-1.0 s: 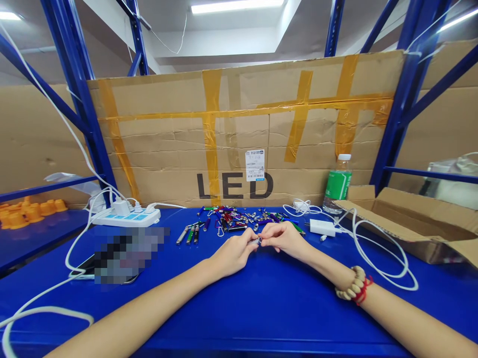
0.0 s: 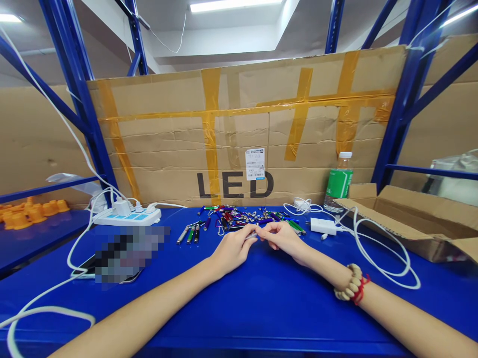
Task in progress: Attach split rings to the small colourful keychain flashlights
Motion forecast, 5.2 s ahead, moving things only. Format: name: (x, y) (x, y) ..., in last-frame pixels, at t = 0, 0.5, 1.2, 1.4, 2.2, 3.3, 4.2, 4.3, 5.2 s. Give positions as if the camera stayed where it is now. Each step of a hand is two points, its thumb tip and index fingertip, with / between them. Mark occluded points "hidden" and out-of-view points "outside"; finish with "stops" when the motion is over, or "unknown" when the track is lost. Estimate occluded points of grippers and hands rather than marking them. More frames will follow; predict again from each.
right hand: (255, 229)/(262, 240) (255, 229)/(263, 241) (254, 231)/(265, 240) (253, 232)/(265, 242) (253, 234)/(266, 242) (253, 234)/(266, 243) (252, 235)/(266, 246) (252, 235)/(266, 246) (262, 240)/(264, 238)

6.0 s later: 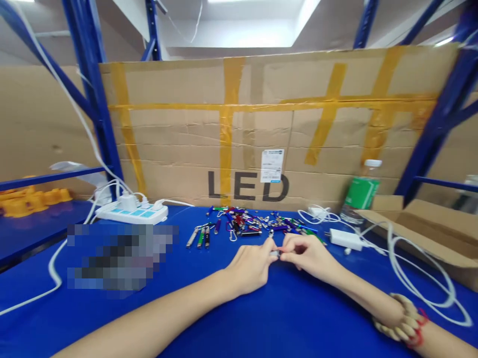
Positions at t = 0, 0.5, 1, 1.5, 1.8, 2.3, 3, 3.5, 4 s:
silver keychain flashlight: (273, 255) (272, 250) (272, 248) (272, 245) (270, 243) (272, 243) (260, 236) (259, 235) (261, 240)
left hand: (274, 257)/(276, 256) (275, 253)/(275, 255) (276, 251)/(278, 249) (276, 248)/(281, 247) (274, 242)/(278, 243) (275, 246)/(277, 247) (265, 237)/(266, 239) (265, 235)/(264, 238) (268, 239)/(268, 241)
right hand: (278, 257)/(287, 261) (277, 250)/(285, 255) (280, 246)/(284, 251) (278, 244)/(286, 252) (278, 243)/(277, 239) (281, 247)/(281, 247) (282, 233)/(287, 238) (277, 248)/(273, 227) (280, 243)/(274, 240)

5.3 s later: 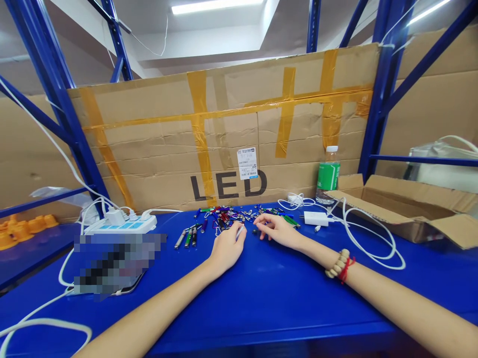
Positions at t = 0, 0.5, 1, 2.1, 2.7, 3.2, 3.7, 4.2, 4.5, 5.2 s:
silver keychain flashlight: (240, 230) (240, 231) (241, 231) (246, 230) (245, 231) (251, 235) (253, 245) (248, 236) (247, 234) (246, 230)
small metal split ring: hidden hidden (253, 230) (251, 225) (250, 229) (255, 236) (258, 244) (253, 235) (252, 234) (250, 228)
left hand: (244, 229)/(246, 232) (245, 230)/(247, 232) (245, 230)/(247, 234) (249, 231)/(250, 239) (249, 231)/(254, 232) (253, 237)/(260, 239) (255, 245)/(255, 247) (250, 237)/(250, 241) (249, 235)/(249, 238) (249, 232)/(253, 231)
right hand: (256, 224)/(254, 224) (259, 222)/(257, 223) (256, 227)/(253, 229) (253, 225)/(251, 225) (253, 230)/(251, 227) (255, 239)/(254, 235) (256, 249)/(260, 246) (250, 237)/(252, 237) (250, 234)/(251, 236) (252, 230)/(252, 226)

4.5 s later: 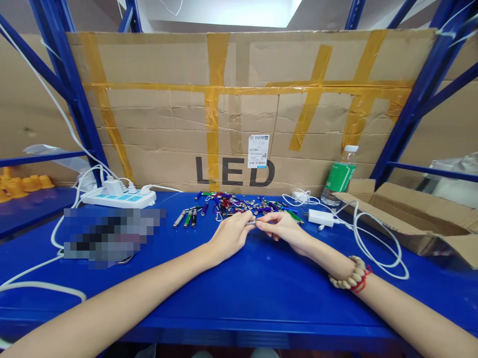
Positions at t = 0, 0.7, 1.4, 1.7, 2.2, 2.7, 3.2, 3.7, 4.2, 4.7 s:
left hand: (253, 224)/(252, 227) (253, 221)/(257, 220) (258, 227)/(260, 230) (259, 229)/(260, 237) (259, 232)/(263, 236) (255, 226)/(255, 232) (255, 228)/(258, 227) stops
right hand: (255, 223)/(254, 225) (257, 219)/(256, 215) (261, 227)/(261, 227) (262, 230)/(261, 231) (256, 230)/(271, 238) (253, 221)/(265, 230) (253, 222)/(264, 227) (254, 224)/(259, 225) (256, 220)/(256, 221) (256, 220)/(256, 221)

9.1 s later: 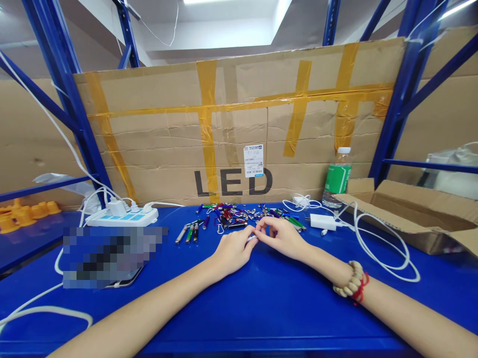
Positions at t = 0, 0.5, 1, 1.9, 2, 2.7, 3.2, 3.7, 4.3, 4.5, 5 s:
small metal split ring: hidden hidden hidden (256, 227) (255, 227) (254, 229) (258, 236) (257, 231) stops

